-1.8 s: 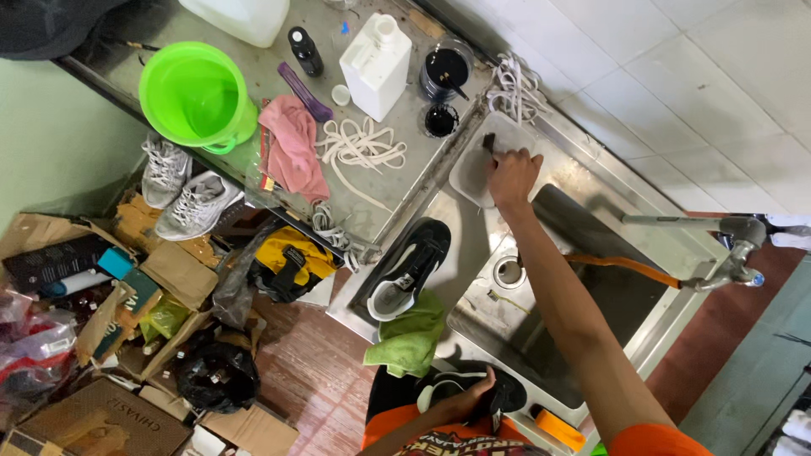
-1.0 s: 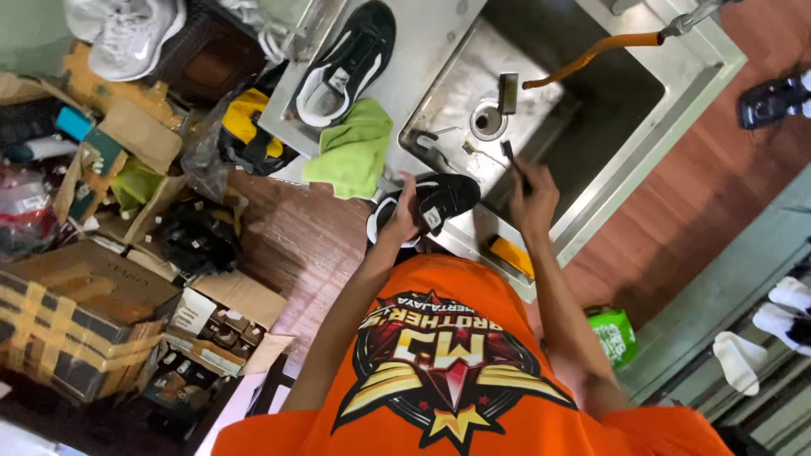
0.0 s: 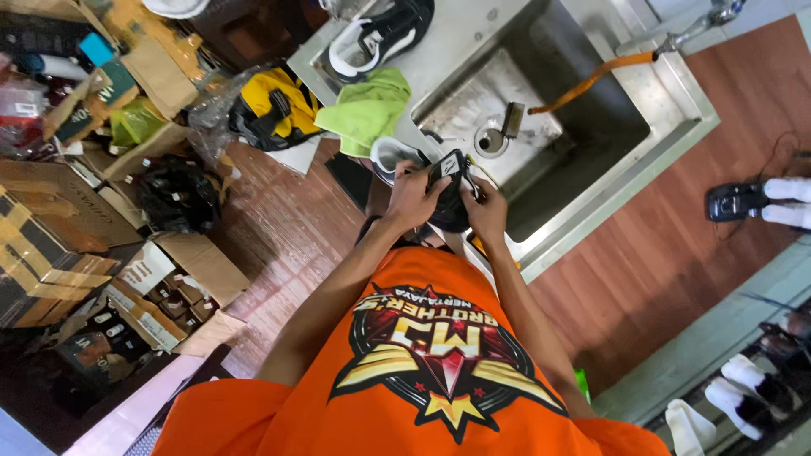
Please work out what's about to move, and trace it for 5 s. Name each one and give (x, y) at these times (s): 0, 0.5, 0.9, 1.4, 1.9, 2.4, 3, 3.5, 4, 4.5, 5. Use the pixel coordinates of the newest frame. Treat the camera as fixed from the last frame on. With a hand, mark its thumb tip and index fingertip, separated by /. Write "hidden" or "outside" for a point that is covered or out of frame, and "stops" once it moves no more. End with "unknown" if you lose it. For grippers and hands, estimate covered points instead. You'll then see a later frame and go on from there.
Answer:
black sneaker with white stripe: (433, 187) (444, 191) (451, 220) (449, 231) (450, 236) stops
small black cleaning brush: (473, 185) (486, 193) (495, 207) (504, 210) (502, 214) (504, 210) (503, 199) (490, 196) (486, 200) (484, 203) (482, 208)
left hand: (451, 176)/(443, 176) (443, 159)/(449, 169) (457, 184)/(450, 196) (463, 183)/(464, 210) (473, 190)/(465, 200) (466, 195)/(460, 214) (464, 198)/(465, 218) (466, 199)/(466, 218) (464, 201)/(465, 221) (465, 200)/(460, 215) (466, 200)/(459, 215)
right hand: (465, 187)/(470, 175) (491, 203)/(478, 200) (488, 216)/(479, 212) (497, 214)/(478, 218) (496, 215)/(476, 218) (501, 216)/(480, 214) (496, 222)/(485, 209) (492, 206)/(484, 205) (487, 195)/(479, 204) (489, 195)/(477, 206) (486, 206)/(474, 215)

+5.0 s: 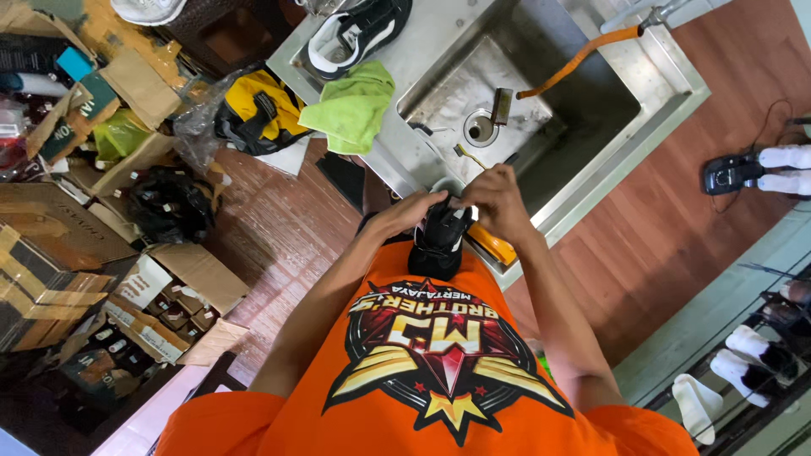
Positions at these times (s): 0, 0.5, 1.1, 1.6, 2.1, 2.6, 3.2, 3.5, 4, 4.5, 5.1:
small black cleaning brush: (469, 198) (475, 205) (483, 212) (483, 208) (471, 204) (484, 215) (478, 212) (485, 199) (465, 204) (474, 203) (473, 202)
left hand: (452, 190)/(447, 206) (445, 188)/(448, 209) (446, 208)/(442, 224) (450, 208)/(434, 225) (452, 205)/(437, 223) (449, 207)/(436, 228) (446, 210)/(435, 231) (437, 211)/(423, 233) (439, 210)/(434, 229) (439, 213)/(435, 232) (441, 207)/(437, 231)
right hand: (473, 195)/(462, 205) (483, 201)/(465, 207) (489, 210)/(472, 212) (485, 208)/(466, 206) (476, 209)/(461, 207) (483, 216)/(467, 214) (480, 215)/(460, 212) (492, 210)/(482, 209) (475, 204)/(455, 209) (483, 199)/(463, 206) (481, 202)/(463, 206)

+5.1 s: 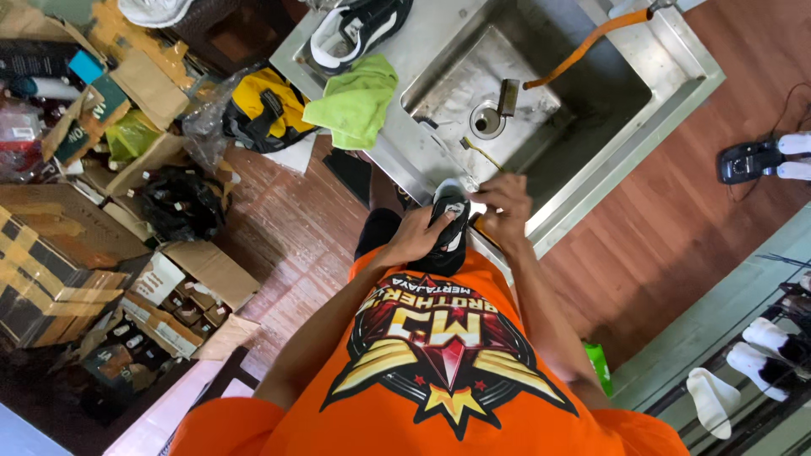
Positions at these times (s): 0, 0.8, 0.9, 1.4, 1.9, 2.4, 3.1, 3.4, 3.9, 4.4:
small black cleaning brush: (480, 196) (485, 210) (488, 207) (475, 204) (487, 208) (472, 216) (479, 194) (475, 198) (477, 188) (487, 189)
left hand: (449, 202)/(445, 227) (442, 204)/(443, 223) (438, 204)/(440, 222) (440, 206)/(441, 226) (433, 200)/(438, 218) (432, 204)/(438, 216) (444, 206)/(444, 224) stops
right hand: (489, 196)/(470, 200) (487, 213)/(470, 210) (494, 211)/(477, 211) (480, 204)/(461, 207) (493, 208)/(479, 212) (475, 216)/(465, 220) (487, 197)/(465, 205) (487, 202)/(464, 209) (498, 194)/(482, 198) (490, 196)/(473, 199)

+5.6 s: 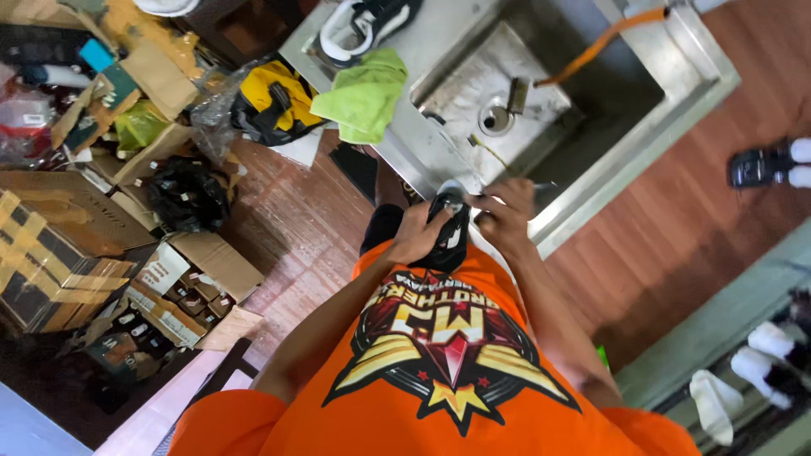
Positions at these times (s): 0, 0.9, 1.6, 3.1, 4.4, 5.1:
black sneaker with white stripe: (446, 229) (451, 234) (448, 228) (434, 193) (410, 57) (414, 64)
small black cleaning brush: (487, 196) (478, 200) (463, 205) (645, 15) (525, 105) (635, 57)
left hand: (446, 205)/(445, 224) (449, 207)/(447, 224) (450, 199)/(439, 227) (433, 167)/(438, 173) (406, 44)/(410, 30) (411, 28)/(420, 30)
right hand: (493, 204)/(474, 202) (487, 203)/(470, 207) (460, 213)/(457, 205) (644, 16)/outside (524, 111)/(530, 108) (624, 29)/(650, 15)

